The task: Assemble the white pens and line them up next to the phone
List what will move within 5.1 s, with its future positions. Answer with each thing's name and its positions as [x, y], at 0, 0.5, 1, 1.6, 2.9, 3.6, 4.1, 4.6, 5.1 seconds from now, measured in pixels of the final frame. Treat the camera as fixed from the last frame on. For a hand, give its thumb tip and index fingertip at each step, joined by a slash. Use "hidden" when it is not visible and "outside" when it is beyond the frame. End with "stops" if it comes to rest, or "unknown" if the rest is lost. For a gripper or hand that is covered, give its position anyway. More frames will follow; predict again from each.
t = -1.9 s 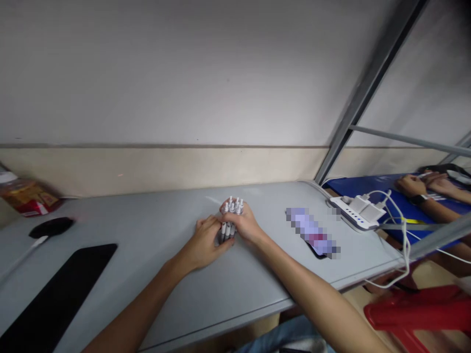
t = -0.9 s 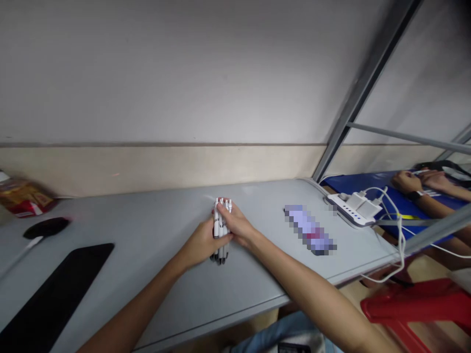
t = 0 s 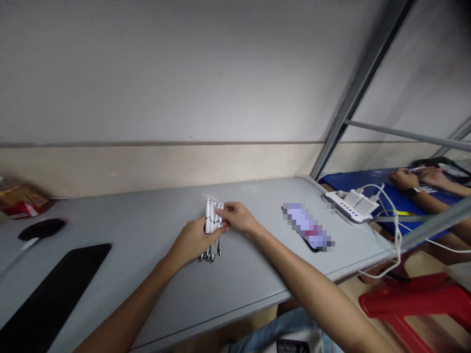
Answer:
bunch of white and grey pens: [213, 227] [211, 234] [210, 234] [210, 234] [212, 237] [214, 237] [212, 238] stops
white pen with grey grip: hidden hidden hidden hidden [224, 235] [223, 233] [225, 233] [228, 231] [239, 217]
left hand: [225, 227]/[220, 230] [219, 225]/[214, 233] [210, 224]/[203, 226] [209, 224]/[203, 220] [213, 224]/[215, 217] [219, 229]/[217, 216] [223, 233]/[220, 215] [218, 233]/[217, 216] [217, 233]/[218, 217]
right hand: [215, 210]/[220, 218] [219, 218]/[217, 220] [216, 220]/[219, 205] [222, 221]/[218, 213] [220, 226]/[217, 216] [223, 223]/[217, 213] [220, 229]/[218, 213] [233, 223]/[219, 220] [247, 215]/[242, 216]

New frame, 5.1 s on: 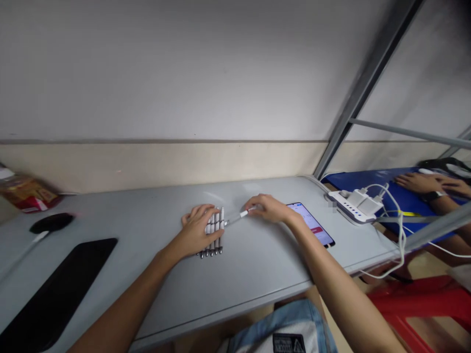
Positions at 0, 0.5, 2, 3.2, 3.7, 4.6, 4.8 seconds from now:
white pen with grey grip: [241, 215] [232, 217] [235, 211] [233, 211] [241, 205] [227, 217] [228, 213]
left hand: [220, 230]/[221, 214] [222, 220]/[221, 211] [213, 216]/[214, 222] [215, 216]/[223, 212] [211, 214]/[217, 211] [221, 220]/[223, 220] [211, 211]/[215, 218]
right hand: [249, 213]/[244, 214] [240, 214]/[243, 224] [239, 213]/[239, 210] [243, 212]/[236, 212] [248, 209]/[241, 205] [233, 216]/[231, 223] [236, 213]/[231, 216]

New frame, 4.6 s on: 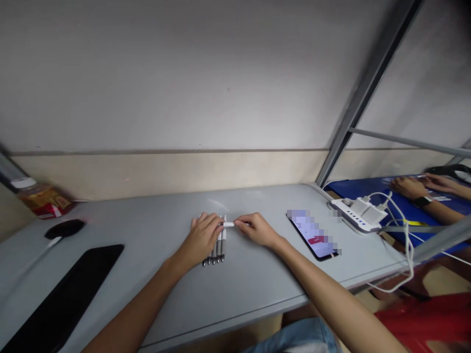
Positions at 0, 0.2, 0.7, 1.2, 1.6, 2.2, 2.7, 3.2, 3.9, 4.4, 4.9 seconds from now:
white pen with grey grip: [230, 225] [231, 220] [233, 219] [231, 220] [232, 220] [233, 223] [232, 229] [259, 213] stops
left hand: [224, 227]/[226, 228] [215, 219]/[218, 225] [214, 218]/[215, 224] [215, 218]/[214, 224] [216, 220]/[216, 230] [219, 225]/[220, 228] [218, 228]/[219, 238] [218, 224]/[219, 219] [198, 227]/[206, 214] [197, 225]/[203, 215] [201, 223]/[203, 217]
right hand: [236, 224]/[234, 231] [239, 220]/[234, 224] [241, 219]/[236, 221] [239, 222]/[234, 219] [239, 220]/[236, 221] [240, 221]/[244, 231] [239, 224]/[243, 234] [263, 195]/[257, 196] [263, 195]/[261, 190] [264, 195]/[263, 192] [261, 197]/[256, 193]

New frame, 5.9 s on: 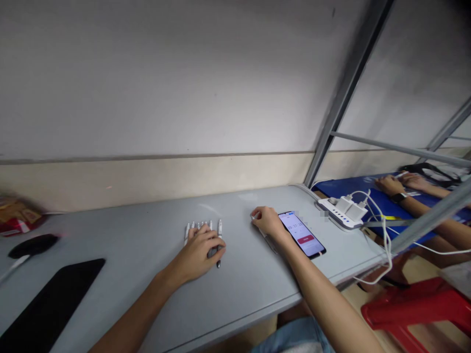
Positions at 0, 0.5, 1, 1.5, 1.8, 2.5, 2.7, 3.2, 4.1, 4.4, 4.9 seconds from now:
white pen with grey grip: [219, 243] [219, 242] [224, 234] [223, 227] [224, 229] [220, 227] [221, 227] [222, 226] [222, 228] stops
left hand: [224, 249]/[225, 253] [221, 248]/[223, 252] [216, 232]/[222, 235] [215, 232]/[220, 232] [210, 234]/[214, 240] [211, 230]/[209, 238] [214, 232]/[214, 233] [212, 231]/[214, 232] [212, 231]/[215, 235] [213, 232]/[216, 233] [213, 232]/[217, 230]
right hand: [257, 223]/[252, 218] [259, 221]/[257, 216] [233, 231]/[231, 234] [236, 221]/[237, 233] [236, 220]/[240, 235] [235, 223]/[235, 228] [236, 221]/[234, 222] [236, 227]/[237, 223] [236, 223]/[235, 226] [235, 228]/[234, 223] [238, 227]/[234, 226]

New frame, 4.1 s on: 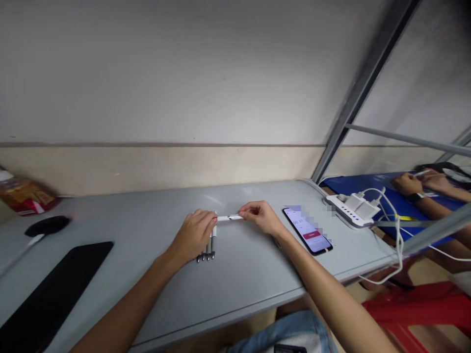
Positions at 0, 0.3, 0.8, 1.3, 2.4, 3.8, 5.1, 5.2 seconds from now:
white pen with grey grip: [226, 218] [226, 218] [229, 217] [248, 194] [229, 213] [229, 211] [228, 217] [228, 219]
left hand: [215, 220]/[218, 224] [216, 221]/[219, 222] [217, 221]/[221, 220] [210, 217]/[217, 212] [214, 220]/[220, 217] [210, 214]/[210, 215] [217, 221]/[218, 224] [217, 223]/[218, 231]
right hand: [240, 214]/[239, 216] [239, 219]/[237, 214] [242, 218]/[237, 217] [250, 203]/[249, 200] [240, 215]/[233, 213] [241, 211]/[235, 212] [239, 215]/[235, 217] [237, 217]/[233, 218]

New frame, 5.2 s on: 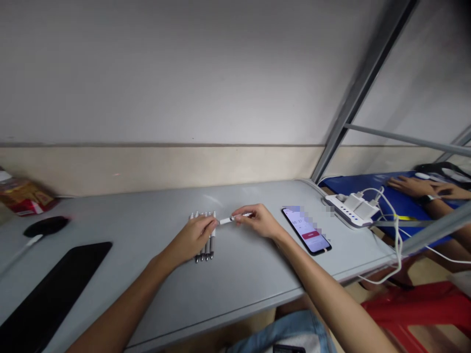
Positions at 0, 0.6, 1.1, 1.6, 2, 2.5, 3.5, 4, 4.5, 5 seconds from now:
white pen with grey grip: [227, 220] [230, 216] [263, 207] [265, 206] [264, 208] [264, 204] [265, 228] [268, 230] [270, 238] hidden
white pen with grey grip: [213, 238] [213, 238] [213, 238] [215, 235] [219, 235] [215, 236] [217, 228] [214, 226] [222, 219] [226, 218]
left hand: [216, 224]/[216, 232] [218, 225]/[220, 228] [213, 229]/[214, 226] [219, 234]/[220, 234] [221, 235]/[224, 236] [219, 235]/[219, 238] [220, 233]/[220, 234] [218, 229]/[218, 230] [219, 225]/[223, 225] [219, 223]/[220, 218]
right hand: [236, 218]/[232, 219] [240, 214]/[241, 221] [261, 191]/[259, 182] [263, 190]/[262, 180] [262, 190]/[259, 181] [263, 189]/[258, 180] [256, 211]/[256, 209] [259, 215]/[257, 209] [245, 208]/[242, 198] [240, 207]/[240, 214]

